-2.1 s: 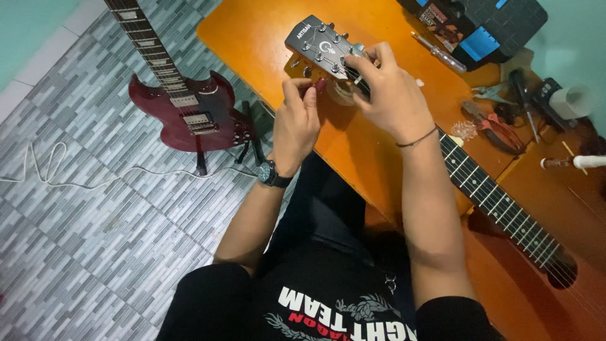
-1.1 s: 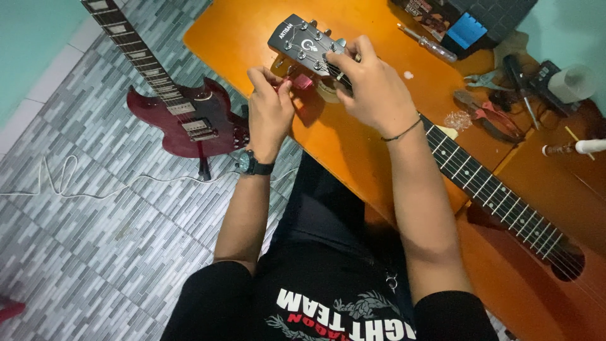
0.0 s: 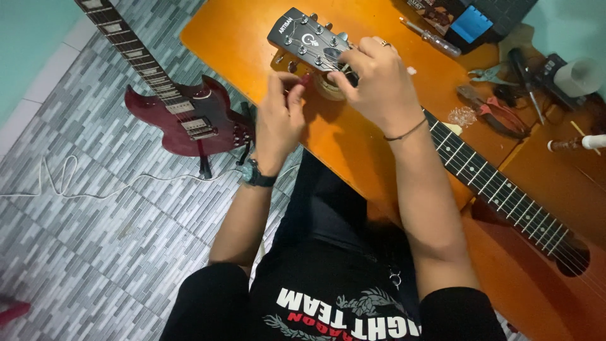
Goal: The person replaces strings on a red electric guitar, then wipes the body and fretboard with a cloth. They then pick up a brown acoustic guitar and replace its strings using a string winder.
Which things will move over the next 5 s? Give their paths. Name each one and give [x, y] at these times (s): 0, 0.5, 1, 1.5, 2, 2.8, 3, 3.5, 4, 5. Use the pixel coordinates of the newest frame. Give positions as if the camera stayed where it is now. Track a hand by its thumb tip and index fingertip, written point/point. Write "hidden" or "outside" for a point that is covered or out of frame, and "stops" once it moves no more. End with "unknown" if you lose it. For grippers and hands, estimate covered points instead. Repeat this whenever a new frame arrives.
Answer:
red string winder: [299, 84] [299, 78] [301, 83] [310, 84] [307, 85] [312, 81] [305, 79] [313, 78] [307, 80] [285, 81]
left hand: [300, 88]/[298, 82] [288, 75]/[278, 77] [296, 88]/[293, 85] [317, 102]/[313, 102] [312, 87]/[307, 88] [317, 101]/[314, 101] [302, 93]/[297, 95] [322, 99]/[317, 99] [312, 99]/[307, 101] [277, 91]/[275, 90]
right hand: [332, 75]/[344, 63] [340, 82]/[348, 77] [351, 58]/[358, 53] [353, 46]/[364, 54] [354, 48]/[360, 55] [354, 45]/[359, 48] [349, 46]/[346, 44] [349, 41]/[345, 30] [363, 43]/[367, 58] [335, 56]/[334, 57]

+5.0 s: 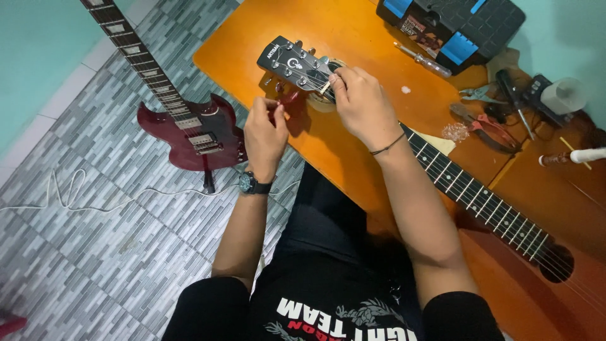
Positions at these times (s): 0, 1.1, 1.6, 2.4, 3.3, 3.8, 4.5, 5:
left hand: [281, 108]/[279, 106] [301, 111]/[298, 110] [286, 93]/[281, 93] [303, 114]/[302, 115] [280, 95]/[278, 96] [284, 102]/[284, 105] [280, 104]/[280, 109] [302, 123]/[303, 122]
right hand: [334, 76]/[334, 77] [325, 84]/[326, 74] [326, 92]/[331, 65] [326, 89]/[331, 64] [328, 89]/[332, 64] [328, 90]/[332, 63] [339, 58]/[332, 62] [349, 51]/[340, 63]

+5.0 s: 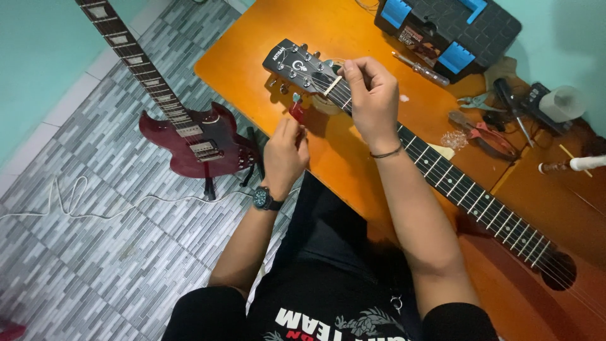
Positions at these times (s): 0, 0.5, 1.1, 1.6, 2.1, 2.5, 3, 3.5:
red string winder: [296, 113] [272, 97] [287, 103] [295, 98] [295, 102] [295, 93] stops
left hand: [303, 132]/[303, 131] [279, 91]/[277, 92] [275, 94]/[280, 96] [283, 91]/[286, 92] [298, 116]/[291, 115] [288, 91]/[287, 95] [283, 89]/[278, 91] [288, 105]/[284, 107]
right hand: [348, 63]/[340, 74] [343, 65]/[344, 91] [341, 66]/[344, 93] [340, 67]/[342, 94] [343, 64]/[346, 92] [345, 64]/[351, 93] [338, 69]/[345, 96] [335, 78]/[342, 97]

